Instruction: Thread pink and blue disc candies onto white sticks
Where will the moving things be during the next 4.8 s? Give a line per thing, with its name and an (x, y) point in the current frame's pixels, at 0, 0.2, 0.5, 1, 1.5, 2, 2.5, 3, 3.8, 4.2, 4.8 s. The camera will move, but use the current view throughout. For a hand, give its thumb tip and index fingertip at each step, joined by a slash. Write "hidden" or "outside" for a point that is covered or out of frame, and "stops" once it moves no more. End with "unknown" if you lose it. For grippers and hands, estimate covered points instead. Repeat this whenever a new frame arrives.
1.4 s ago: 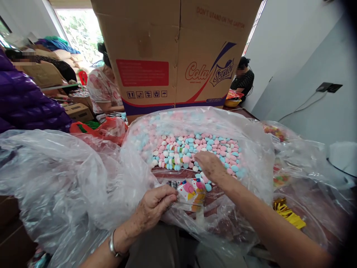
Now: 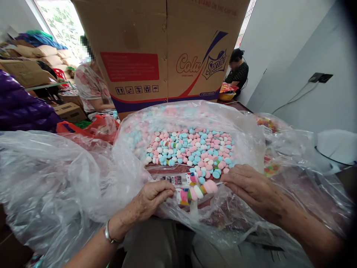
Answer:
pink and white candy skewer: (198, 192) (197, 192) (194, 201) (196, 205) (193, 211) (195, 214) (193, 211) (192, 202) (185, 232) (180, 227) (190, 225)
clear printed candy wrapper: (180, 196) (180, 197) (183, 208) (190, 209) (192, 213) (191, 220) (191, 215) (192, 202) (183, 236) (179, 229) (189, 227)
left hand: (172, 191)/(174, 197) (175, 196)/(178, 201) (193, 215)/(194, 215) (200, 229)/(197, 223) (204, 228)/(200, 220) (206, 220)/(206, 223) (206, 220)/(201, 219) (195, 191)/(191, 206) (203, 203)/(206, 216) (205, 208)/(199, 221) (217, 230)/(222, 236)
right hand: (228, 182)/(221, 185) (227, 181)/(220, 184) (221, 188)/(215, 192) (219, 190)/(216, 196) (208, 197)/(208, 204) (207, 198)/(208, 204) (209, 191)/(207, 194) (199, 192)/(197, 188) (204, 206)/(201, 208) (212, 197)/(204, 195) (218, 223)/(223, 233)

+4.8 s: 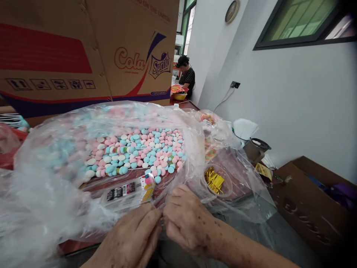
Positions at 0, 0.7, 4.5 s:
pink and white candy skewer: (130, 238) (142, 230) hidden
clear printed candy wrapper: (129, 241) (141, 232) hidden
left hand: (161, 229)/(166, 231) (156, 213)/(157, 224) (25, 239)/(31, 220)
right hand: (161, 221)/(168, 228) (215, 181)/(212, 183) (150, 176)/(146, 181)

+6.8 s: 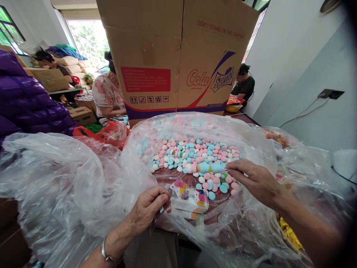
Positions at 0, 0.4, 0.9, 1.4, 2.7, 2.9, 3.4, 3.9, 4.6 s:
mostly blue candy skewer: (206, 167) (213, 186) (212, 194) (212, 193) (190, 248) (196, 225) (192, 250) (189, 243) hidden
clear printed candy wrapper: (174, 192) (179, 194) (180, 201) (180, 199) (185, 245) (193, 220) (187, 248) (183, 242) (218, 232)
left hand: (168, 195)/(168, 204) (173, 198)/(173, 205) (176, 200)/(173, 211) (173, 198)/(172, 206) (207, 214)/(205, 233) (205, 207)/(202, 218) (207, 219)/(206, 225) (215, 219)/(206, 237) (216, 235)/(224, 248)
right hand: (229, 170)/(224, 171) (243, 184)/(236, 184) (242, 188)/(231, 186) (244, 185)/(233, 184) (217, 200)/(218, 209) (210, 204)/(209, 192) (206, 221)/(202, 208) (218, 212)/(210, 211) (252, 228)/(245, 232)

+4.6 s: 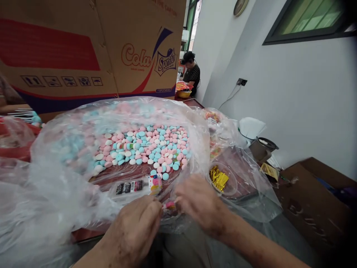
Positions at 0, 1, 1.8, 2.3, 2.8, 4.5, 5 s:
mostly blue candy skewer: hidden (144, 211) (161, 225) (148, 217) (133, 231) hidden hidden
clear printed candy wrapper: (168, 207) (151, 204) (161, 225) (148, 217) (133, 231) hidden hidden
gold twist tie: hidden hidden (176, 206) (156, 193) hidden hidden hidden
left hand: (157, 214)/(163, 221) (156, 203)/(150, 218) (169, 204)/(166, 214) (158, 195)/(156, 199) (156, 222)/(156, 219) unknown
right hand: (183, 194)/(180, 199) (221, 174)/(217, 176) (196, 178)/(193, 182) (162, 195)/(161, 205) (161, 220)/(158, 218) (151, 176)/(146, 178) (147, 176)/(145, 183)

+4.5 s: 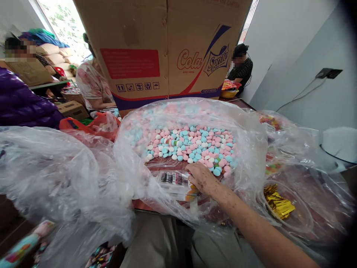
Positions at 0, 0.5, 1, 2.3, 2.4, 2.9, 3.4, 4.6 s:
blue, pink and green candy skewer: hidden hidden hidden (196, 164) (199, 165) (198, 178) (199, 182) (192, 210)
clear printed candy wrapper: (176, 179) (183, 181) (188, 184) (171, 182) (171, 181) (173, 184) (179, 188) (187, 215)
right hand: (191, 175)/(187, 175) (193, 174)/(190, 179) (196, 176)/(200, 188) (228, 163)/(220, 165) (230, 164)/(223, 166) (231, 171)/(222, 173) (227, 171)/(224, 180) (212, 188)/(212, 197)

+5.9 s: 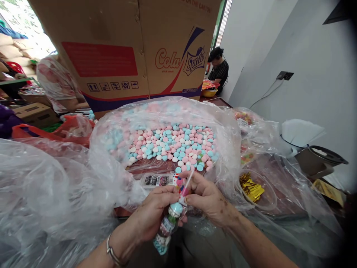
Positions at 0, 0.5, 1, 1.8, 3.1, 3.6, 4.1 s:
blue, pink and green candy skewer: (169, 224) (168, 224) (176, 220) (187, 213) (195, 229) (186, 217) (168, 232)
clear printed candy wrapper: (169, 224) (168, 224) (177, 219) (190, 210) (195, 229) (186, 217) (168, 232)
gold twist tie: hidden hidden hidden hidden (208, 207) (187, 189) hidden
left hand: (184, 197)/(183, 201) (189, 199)/(187, 218) (196, 219)/(192, 229) (198, 204)/(190, 218) (209, 204)/(203, 212) (192, 190)/(191, 198) (192, 230)/(196, 232)
right hand: (183, 200)/(180, 189) (194, 191)/(187, 194) (196, 219)/(199, 219) (252, 183)/(246, 183) (215, 205)/(212, 210) (196, 197)/(193, 204) (197, 225)/(194, 224)

